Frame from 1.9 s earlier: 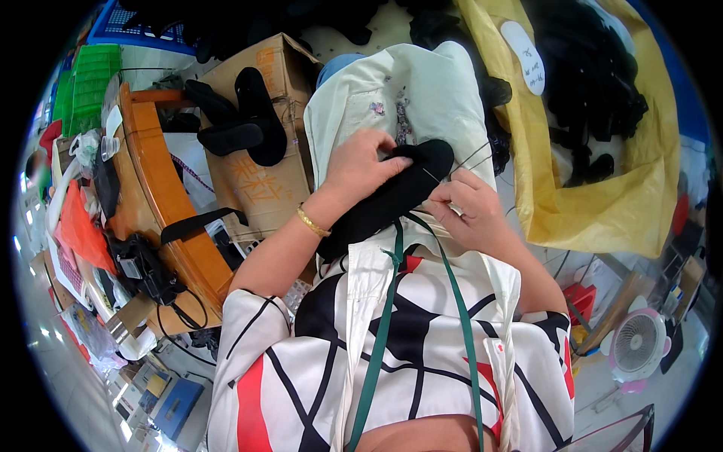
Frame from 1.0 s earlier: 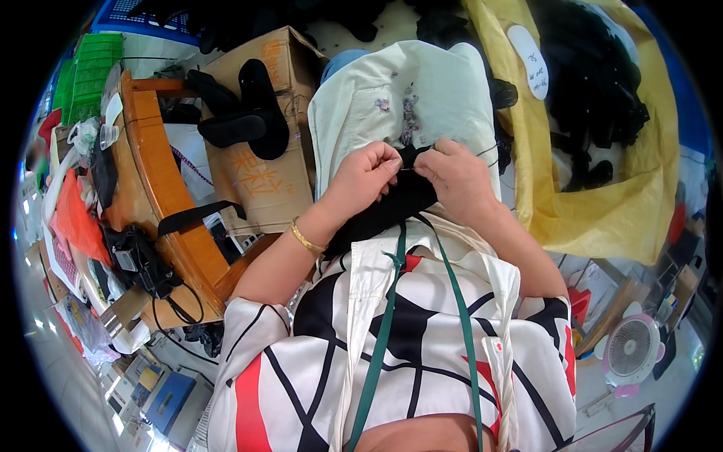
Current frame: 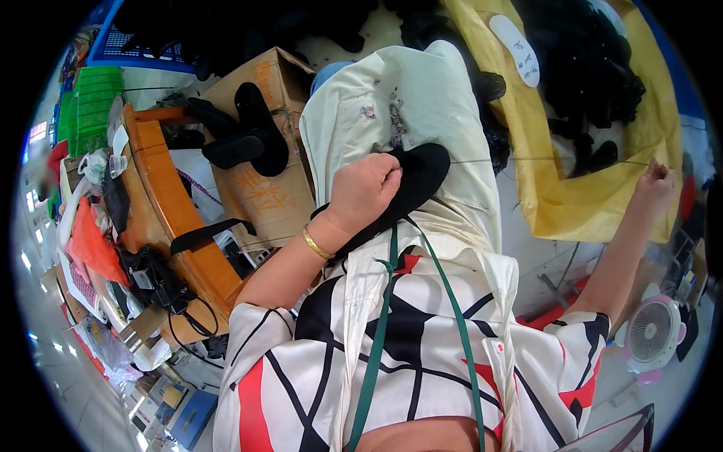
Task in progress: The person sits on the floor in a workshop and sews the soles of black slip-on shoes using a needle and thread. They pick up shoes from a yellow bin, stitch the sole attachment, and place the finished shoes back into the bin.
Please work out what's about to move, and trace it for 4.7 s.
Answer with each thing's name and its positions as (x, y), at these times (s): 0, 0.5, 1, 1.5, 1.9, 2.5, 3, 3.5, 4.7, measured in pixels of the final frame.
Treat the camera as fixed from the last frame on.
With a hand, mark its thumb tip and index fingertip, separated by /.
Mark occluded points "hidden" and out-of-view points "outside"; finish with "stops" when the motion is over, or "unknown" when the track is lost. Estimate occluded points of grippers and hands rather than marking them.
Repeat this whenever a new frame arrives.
black slip-on shoe: (401, 192) (396, 198) (393, 198) (387, 196) (383, 189) (389, 198) (389, 200) stops
needle with black thread: (650, 165) (615, 152) (554, 137) (449, 127) (448, 116) (450, 114) (445, 116) (441, 118) (439, 118)
small metal scissors: hidden hidden hidden hidden (410, 225) (428, 172) (411, 164) (421, 157) (410, 171)
left hand: (397, 172)/(394, 171) (406, 168)/(403, 164) (403, 159)/(400, 160) (397, 149)/(397, 156) (393, 139)/(393, 147) (398, 149)/(396, 154) (398, 152)/(397, 155) (394, 157)/(392, 159) (403, 148)/(403, 165)

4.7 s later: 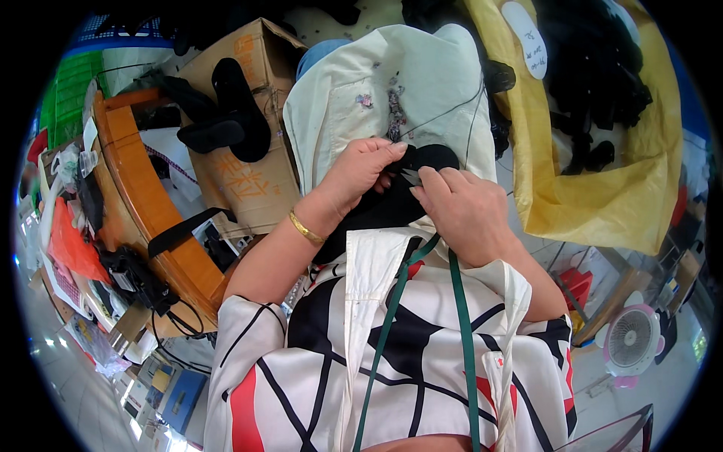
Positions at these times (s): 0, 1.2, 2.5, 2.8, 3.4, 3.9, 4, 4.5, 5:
black slip-on shoe: (386, 205) (387, 208) (402, 208) (385, 174) (360, 153) (359, 153) (359, 150) (387, 96) (394, 84)
needle with black thread: (446, 113) (443, 116) (459, 193) (498, 153) (432, 152) (420, 148) (407, 131) (496, 105) (621, 209)
small metal scissors: (412, 177) (415, 176) (413, 193) stops
left hand: (402, 144)/(401, 162) (406, 147)/(405, 164) (413, 192)/(400, 203) (408, 203)/(400, 190) (404, 198)/(392, 183) (413, 191)/(388, 189) (411, 179)/(387, 182) (345, 81)/(389, 93) (384, 86)/(393, 85)
right hand: (421, 193)/(436, 191) (426, 191)/(439, 189) (475, 198)/(474, 196) (499, 179)/(501, 167) (421, 166)/(428, 164) (417, 157)/(420, 158) (415, 131)/(418, 132) (516, 108)/(509, 94) (668, 271)/(668, 266)

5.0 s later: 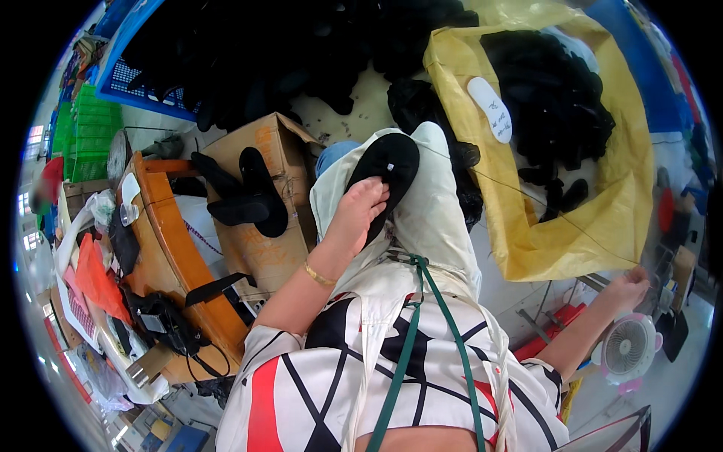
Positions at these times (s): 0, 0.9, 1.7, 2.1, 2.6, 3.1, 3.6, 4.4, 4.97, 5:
black slip-on shoe: (382, 179) (378, 197) (407, 129) (550, 173) (507, 326) (625, 159) (554, 261) hidden hidden hidden
left hand: (375, 183)/(382, 179) (124, 165)/(133, 152) (350, 152)/(359, 160) (371, 153)/(369, 158) (375, 161)/(370, 163) (378, 174)/(379, 157) stops
right hand: (644, 274)/(642, 270) (404, 224)/(402, 221) (412, 166)/(412, 151) (547, 204)/(550, 195) (515, 344)/(515, 346) (628, 197)/(627, 188) (576, 269)/(577, 264) unknown

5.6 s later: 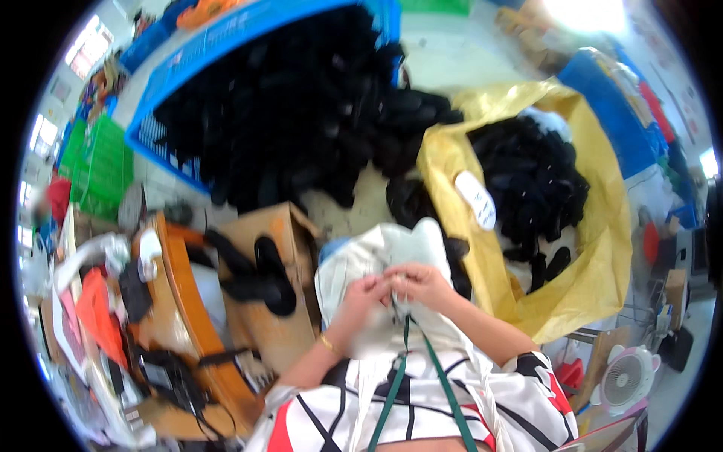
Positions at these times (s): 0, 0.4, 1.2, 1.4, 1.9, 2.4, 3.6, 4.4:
needle with black thread: (391, 285) (408, 293) (351, 303) (352, 303) (357, 303) (429, 290) (423, 234) (423, 234)
black plastic bag: (418, 209) (418, 209) (418, 209) (418, 209) (418, 209) (418, 209) (437, 225) (421, 227)
left hand: (388, 289)/(387, 292) (386, 301)/(387, 305) (333, 278)/(323, 277) (308, 271)/(300, 268) (313, 295)/(311, 295) (384, 308)/(388, 296) (280, 160)/(284, 156) (392, 227)/(376, 237)
right hand: (396, 281)/(390, 279) (437, 263)/(437, 273) (553, 289)/(553, 289) (500, 272)/(500, 270) (452, 273)/(452, 270) (432, 292)/(429, 282) (442, 249)/(445, 241) (384, 242)/(381, 242)

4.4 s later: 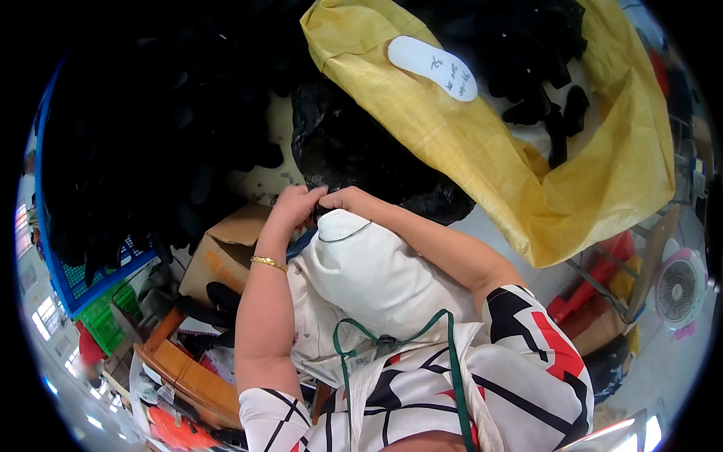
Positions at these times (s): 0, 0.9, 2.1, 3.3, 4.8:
needle with black thread: (345, 235) (345, 235) (345, 235) (345, 235) (378, 283)
black plastic bag: (367, 158) (334, 163) (325, 161) stops
bunch of small black bows: hidden hidden (402, 139) (381, 361) (359, 342)
left hand: (325, 187)/(314, 209) (314, 213)/(302, 222) (292, 199)/(296, 192) (377, 374)/(347, 341) (317, 316)/(315, 315)
right hand: (323, 221)/(321, 218) (368, 147)/(365, 137) (398, 156)/(401, 144) (370, 366)/(363, 359) (378, 302)/(375, 291)

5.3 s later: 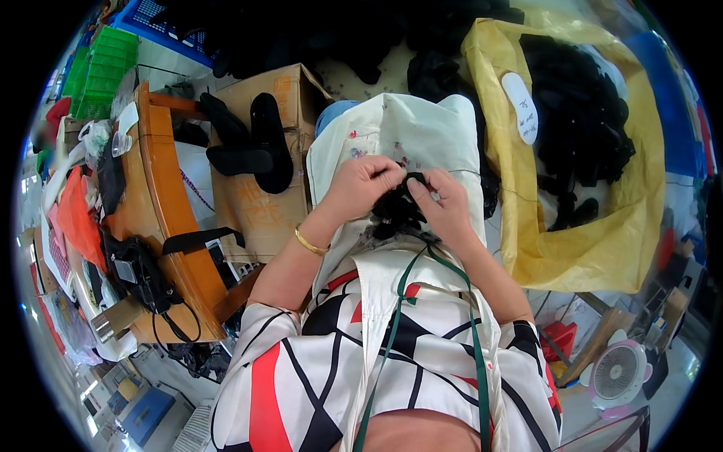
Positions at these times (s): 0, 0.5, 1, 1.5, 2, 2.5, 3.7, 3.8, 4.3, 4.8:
needle with black thread: (458, 172) (453, 178) (429, 217) (420, 226) (418, 232) (418, 236) (399, 237) (416, 235) (521, 200) hidden
black bow with rhinestone: (407, 180) (401, 193) (405, 224) (404, 229) (402, 237) (405, 242) (398, 223) (398, 215) (358, 181) (418, 183)
left hand: (397, 171)/(399, 175) (393, 198)/(395, 191) (394, 226)/(401, 211) (394, 229)/(402, 218) (396, 241)/(401, 228) (400, 250)/(404, 236) (402, 227)/(404, 216) (397, 219)/(400, 208) (362, 188)/(359, 180) (369, 173)/(366, 166)
right hand: (412, 185)/(417, 184) (415, 200)/(417, 194) (428, 222)/(422, 217) (426, 229)/(417, 224) (415, 235)/(411, 233) (418, 240)/(412, 240) (391, 264)/(397, 261) (428, 236)/(431, 234) (646, 237)/(645, 235) (423, 184)/(424, 177)

